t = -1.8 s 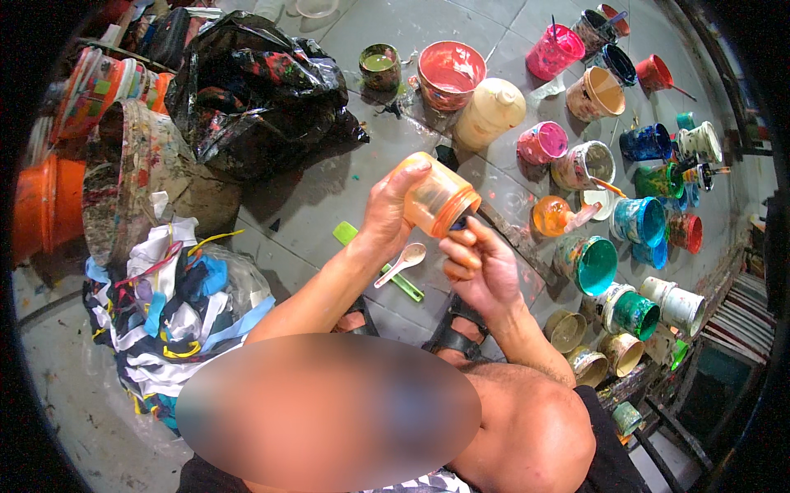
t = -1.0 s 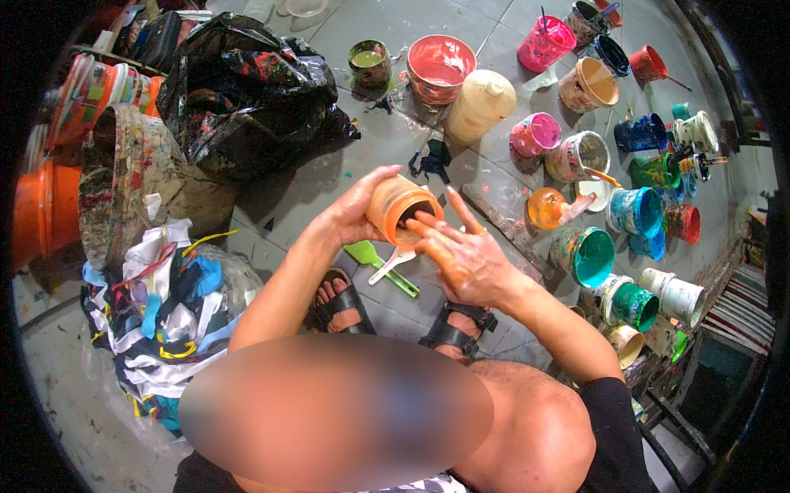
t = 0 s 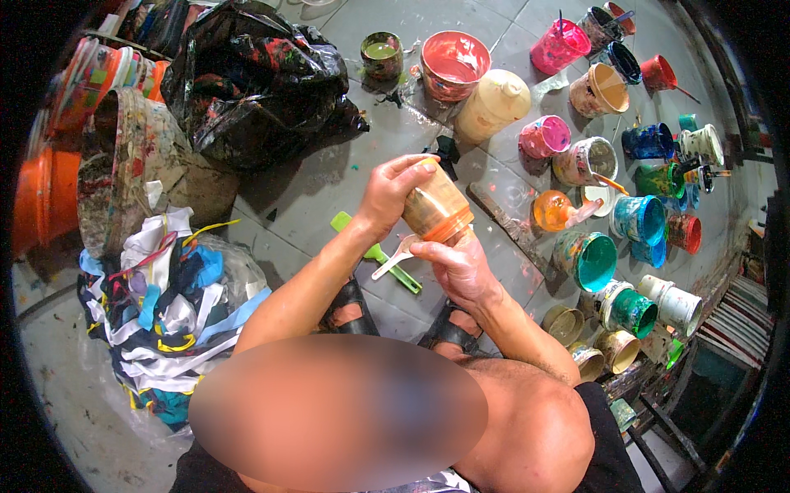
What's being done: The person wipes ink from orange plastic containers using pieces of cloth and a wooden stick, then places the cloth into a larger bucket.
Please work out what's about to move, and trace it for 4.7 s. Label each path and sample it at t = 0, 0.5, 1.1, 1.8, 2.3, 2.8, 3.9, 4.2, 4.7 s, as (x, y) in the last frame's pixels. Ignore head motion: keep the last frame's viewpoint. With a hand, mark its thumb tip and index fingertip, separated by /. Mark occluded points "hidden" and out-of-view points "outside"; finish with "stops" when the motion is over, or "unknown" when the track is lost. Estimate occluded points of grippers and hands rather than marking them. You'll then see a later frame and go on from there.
orange plastic jar: (436, 203) (428, 201) (425, 186) (438, 204) (437, 199) (417, 197) (426, 222) (448, 206) (435, 208)
dark ink-stained cloth: hidden hidden (422, 229) (438, 232) (448, 233) (427, 212) hidden hidden hidden
left hand: (428, 166)/(437, 165) (410, 142)/(424, 159) (416, 149)/(424, 146) (424, 170)/(440, 161) (417, 160)/(434, 155) (397, 160)/(424, 171) (423, 180)/(431, 180) (429, 177)/(441, 168) (422, 150)/(436, 169)
right hand: (417, 247)/(417, 204) (406, 254)/(405, 225) (418, 243)/(415, 197) (439, 219)/(433, 204) (454, 224)/(449, 207) (447, 233)/(443, 227) (417, 250)/(408, 214) (435, 245)/(430, 203) (429, 249)/(409, 206)

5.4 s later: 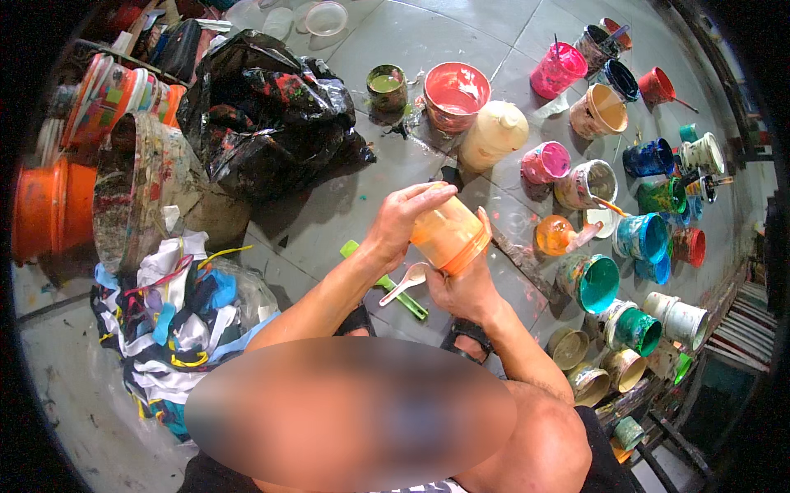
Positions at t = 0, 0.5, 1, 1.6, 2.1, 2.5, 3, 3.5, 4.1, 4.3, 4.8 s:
orange plastic jar: (449, 233) (457, 225) (413, 208) (411, 221) (414, 229) (426, 227) (421, 239) (419, 226) (394, 208) (396, 209) (419, 226)
left hand: (442, 185)/(453, 190) (426, 175)/(452, 180) (389, 165)/(430, 185) (398, 183)/(421, 199) (409, 189)/(418, 203) (414, 188)/(423, 196) (404, 205)/(425, 210) (413, 178)/(426, 188) (386, 168)/(408, 177) (391, 171)/(409, 179) (414, 186)/(425, 186)
right hand: (434, 264)/(423, 228) (458, 270)/(448, 219) (426, 262)/(412, 229) (420, 263)/(408, 242) (434, 260)/(427, 238) (419, 254)/(409, 224) (404, 271)/(395, 239) (418, 262)/(403, 228) (415, 237)/(410, 215) (406, 238)/(398, 218) (404, 263)/(399, 221)

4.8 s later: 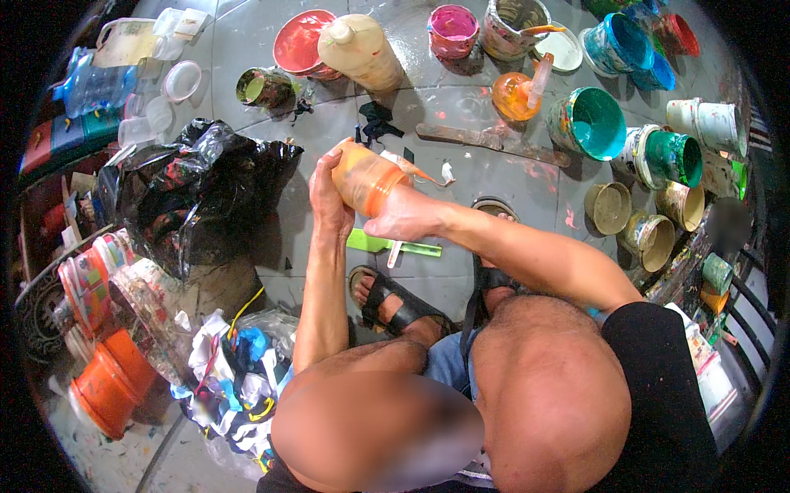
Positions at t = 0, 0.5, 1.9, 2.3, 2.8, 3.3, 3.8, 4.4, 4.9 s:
orange plastic jar: (368, 180) (358, 161) (364, 173) (335, 169) (344, 182) (360, 178) (370, 165) (304, 127) (348, 106)
dark ink-stained cloth: hidden hidden hidden (350, 167) (353, 185) hidden hidden hidden hidden
left hand: (332, 152)/(350, 140) (312, 151)/(337, 135) (308, 160)/(346, 127) (292, 153)/(328, 140) (304, 153)/(336, 152) (314, 159)/(339, 148) (319, 143)/(347, 135) (253, 108)/(294, 96) (281, 89)/(337, 60)
right hand: (367, 227)/(342, 192) (372, 202)/(345, 181) (363, 199)/(344, 165) (360, 194)/(353, 166) (381, 198)/(360, 185) (367, 220)/(342, 192) (364, 240)/(344, 190) (325, 155)/(300, 131) (302, 162)/(288, 139)

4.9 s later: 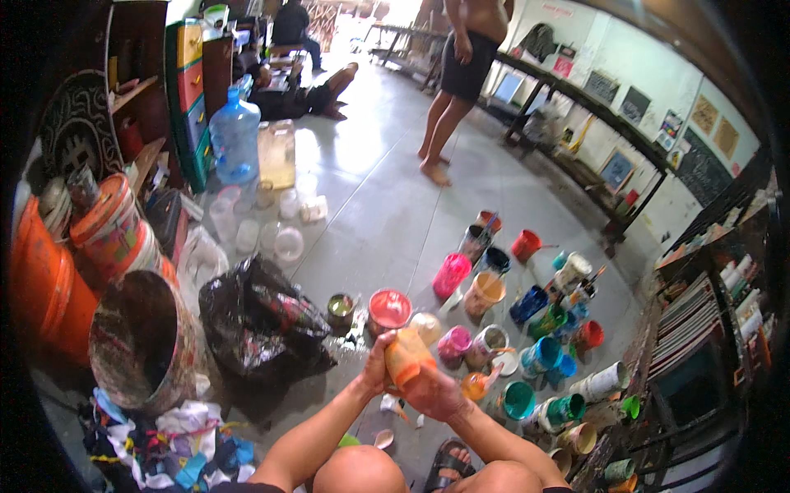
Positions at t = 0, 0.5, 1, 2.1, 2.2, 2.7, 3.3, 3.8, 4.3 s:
orange plastic jar: (410, 359) (362, 377) (399, 378) (341, 362) (343, 368) (347, 379) (356, 401) stops
orange spray bottle: (476, 386) (476, 386) (476, 386) (476, 386) (476, 386) (476, 386) (468, 385) (418, 437) (405, 448)
left hand: (390, 331)/(414, 335) (357, 351)/(367, 357) (388, 354)/(398, 356) (325, 336)/(352, 338) (325, 340)/(351, 344) (336, 362)/(356, 366) (341, 369)/(366, 376) (333, 367)/(353, 371) (335, 372)/(357, 374)
right hand: (414, 368)/(390, 356) (370, 418)/(365, 384) (379, 415)/(384, 375) (399, 432)/(402, 413) (418, 440)/(421, 427) (462, 458)/(472, 451) (478, 371)/(498, 364) (415, 415)/(408, 407) (376, 420)/(375, 415)

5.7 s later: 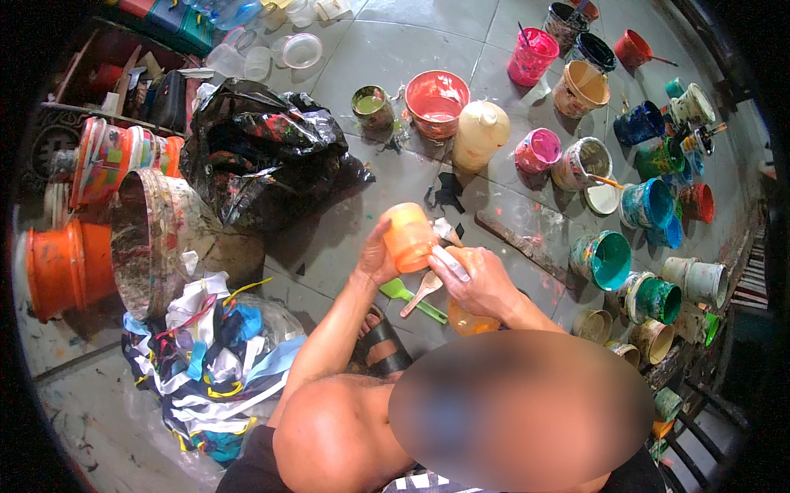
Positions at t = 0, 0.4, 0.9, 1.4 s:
orange plastic jar: (409, 237) (416, 212) (405, 214) (407, 220)
orange spray bottle: (469, 306) (477, 288) (475, 298) (473, 304)
left hand: (387, 212)/(417, 207) (430, 228)/(413, 187) (410, 210)/(394, 187) (380, 195)/(419, 202)
right hand: (434, 265)/(437, 255) (448, 245)/(450, 240) (442, 261)/(448, 253) (434, 268)/(440, 260)

